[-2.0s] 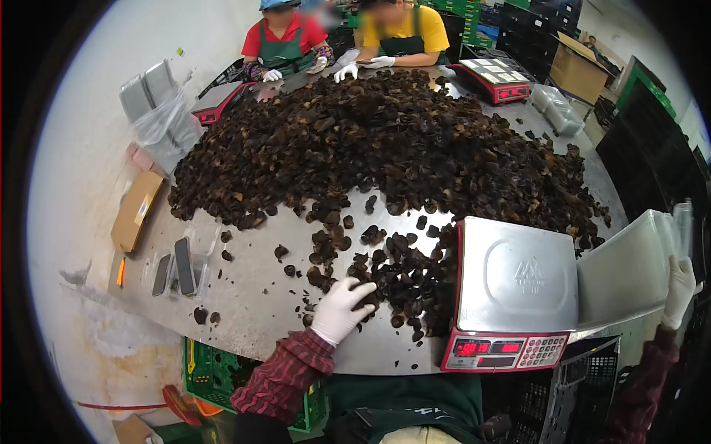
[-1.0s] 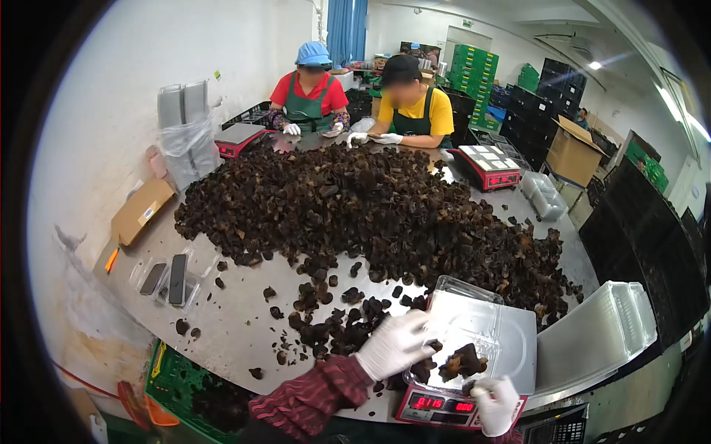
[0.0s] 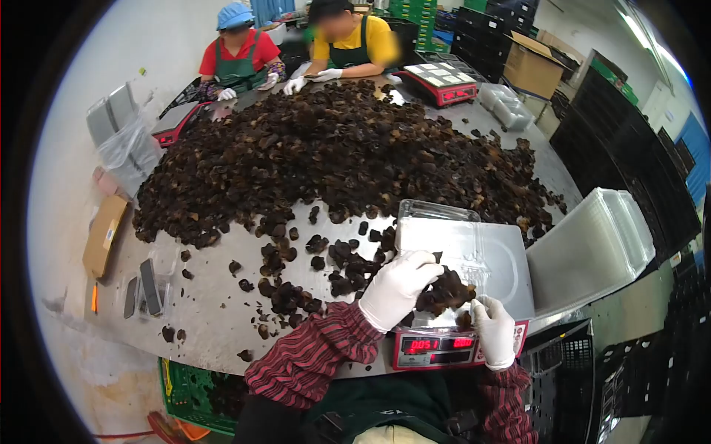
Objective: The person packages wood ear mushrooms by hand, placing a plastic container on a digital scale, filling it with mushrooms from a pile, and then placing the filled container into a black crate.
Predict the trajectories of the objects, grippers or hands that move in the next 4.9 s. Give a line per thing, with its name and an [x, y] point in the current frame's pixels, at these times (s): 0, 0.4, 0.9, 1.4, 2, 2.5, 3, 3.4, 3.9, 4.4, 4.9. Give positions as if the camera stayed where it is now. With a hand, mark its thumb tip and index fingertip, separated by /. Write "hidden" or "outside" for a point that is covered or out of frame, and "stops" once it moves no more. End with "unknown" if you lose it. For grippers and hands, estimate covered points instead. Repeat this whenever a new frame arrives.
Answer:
handful of wood ear mushrooms: [451, 296] [448, 301] [416, 298] [424, 293] [436, 294] stops
left hand: [428, 280]/[439, 270] [416, 286]/[436, 271] [404, 291]/[403, 280] [406, 284]/[402, 282] [351, 290]/[355, 285] [223, 349]/[208, 335] [315, 305]/[307, 287] [290, 258]/[282, 255] [276, 247]/[274, 243] [361, 245]/[360, 236] [376, 272]/[380, 259]
right hand: [475, 303]/[479, 298] [482, 299]/[490, 290] [423, 284]/[431, 283] [435, 292]/[440, 289] [481, 281]/[485, 271] [530, 299]/[527, 301] [531, 302]/[529, 304] [633, 259]/[636, 248] [616, 237]/[621, 246] [614, 246]/[618, 245] [534, 307]/[532, 311]

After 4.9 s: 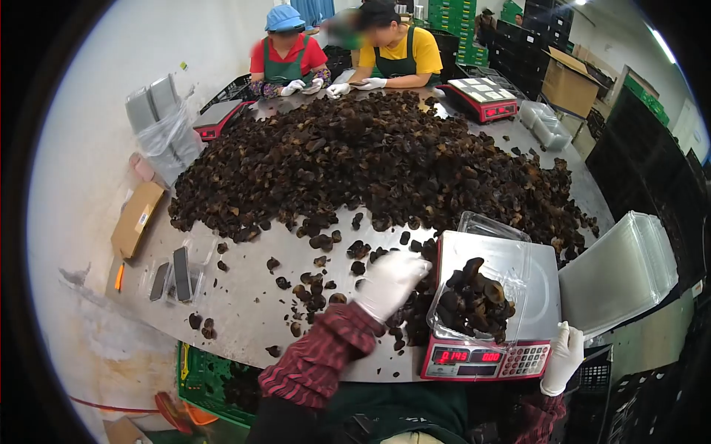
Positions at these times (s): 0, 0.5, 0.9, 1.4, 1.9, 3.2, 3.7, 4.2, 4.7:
left hand: [419, 281]/[423, 269] [342, 277]/[341, 274] [351, 284]/[358, 278] [286, 282]/[286, 278] [353, 341]/[357, 324] [466, 295]/[473, 263] [462, 299]/[475, 267] [369, 323]/[379, 311] [474, 303]/[493, 285]
right hand: [563, 326]/[560, 330] [556, 330]/[551, 335] [546, 326]/[542, 331] [557, 331]/[552, 335] [547, 324]/[542, 330] [523, 318]/[517, 322] [518, 323]/[512, 325] [531, 327]/[524, 333] [532, 329]/[524, 333]

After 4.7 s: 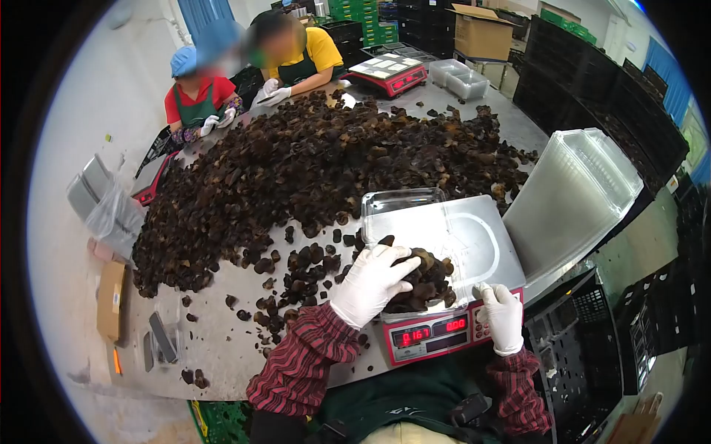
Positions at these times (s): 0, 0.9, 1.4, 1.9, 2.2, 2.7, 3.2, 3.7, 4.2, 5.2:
clear plastic clamshell container: [411, 255] [407, 280] [428, 281] [585, 355] [571, 343] hidden hidden hidden hidden hidden
clear plastic clamshell container: hidden hidden hidden hidden hidden hidden hidden [597, 155] [443, 233] [437, 249]
handful of wood ear mushrooms: [420, 281] [404, 279] [422, 280] [584, 356] [569, 344] hidden hidden hidden hidden hidden
left hand: [402, 281]/[413, 258] [367, 313]/[361, 278] [374, 313]/[363, 286] [382, 335]/[385, 327] [382, 339]/[389, 334] [381, 340]/[388, 334] [353, 352]/[352, 339] [355, 353]/[354, 339] [355, 353]/[353, 340] [274, 222]/[266, 205]
right hand: [484, 286]/[478, 292] [461, 294]/[456, 309] [467, 309]/[460, 321] [600, 354]/[595, 360] [553, 342]/[550, 342] [581, 331]/[572, 335] [629, 180]/[631, 176] [592, 187]/[602, 192] [461, 299]/[463, 296] [510, 249]/[513, 255]

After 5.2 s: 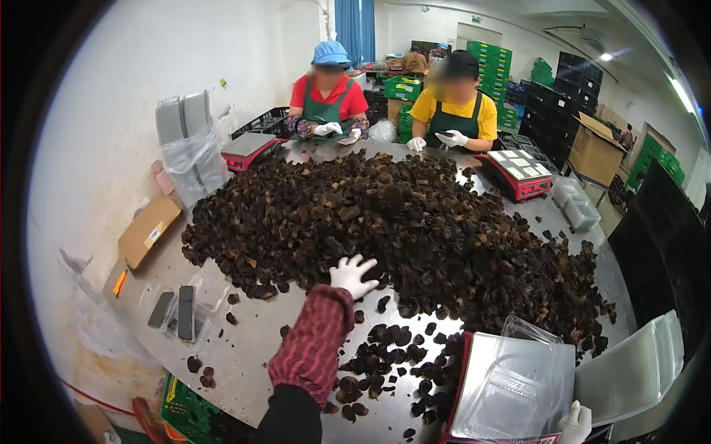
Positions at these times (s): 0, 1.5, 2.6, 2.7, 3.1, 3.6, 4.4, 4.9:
left hand: [375, 283]/[372, 261] [339, 336]/[343, 304] [322, 332]/[332, 325] [324, 329]/[335, 324] [322, 329]/[334, 324] [317, 306]/[326, 293] [389, 388]/[400, 379] [381, 359]/[384, 351]
right hand: [576, 404]/[574, 408] [656, 390]/[659, 383] outside outside outside outside outside outside

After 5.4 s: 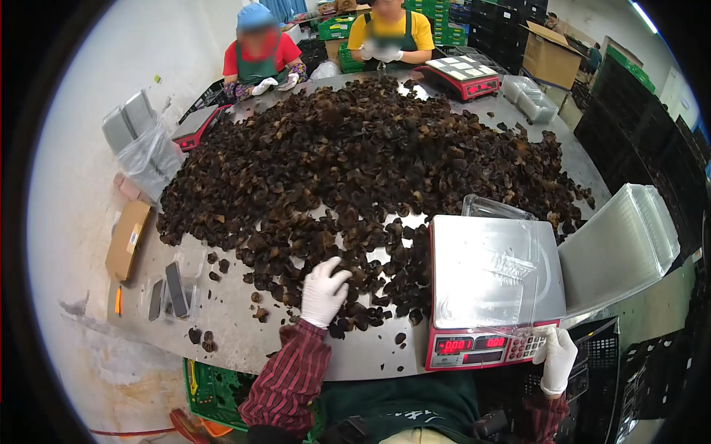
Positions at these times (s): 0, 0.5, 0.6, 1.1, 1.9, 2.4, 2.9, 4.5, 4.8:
left hand: [346, 287]/[348, 273] [365, 283]/[364, 275] [365, 284]/[362, 279] [217, 346]/[209, 334] [309, 269]/[303, 265] [333, 291]/[337, 274] [332, 290]/[330, 270] [377, 356]/[381, 347] [381, 354]/[380, 348]
right hand: [553, 326]/[541, 335] [556, 320]/[546, 328] [558, 321]/[548, 329] [563, 313]/[552, 321] [563, 316]/[551, 325] [544, 314]/[541, 317] [557, 313]/[552, 316] [675, 240]/[658, 266] [674, 240]/[658, 265]

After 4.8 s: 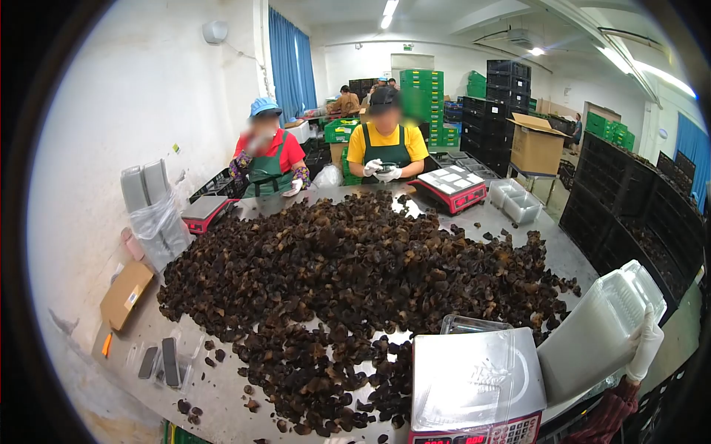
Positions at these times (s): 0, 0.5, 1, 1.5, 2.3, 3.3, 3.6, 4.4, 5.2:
left hand: outside outside outside outside/[338, 443] [260, 399]/[253, 384] [183, 442]/[175, 436] [200, 432]/[193, 425] [235, 431]/[231, 425] [233, 432]/[231, 425]
right hand: [652, 308]/[637, 337] [652, 308]/[638, 333] [653, 309]/[638, 326] [654, 306]/[650, 292] [655, 302]/[653, 294] [649, 309]/[650, 296] [652, 306]/[646, 300] [653, 308]/[646, 303] [651, 308]/[649, 299]

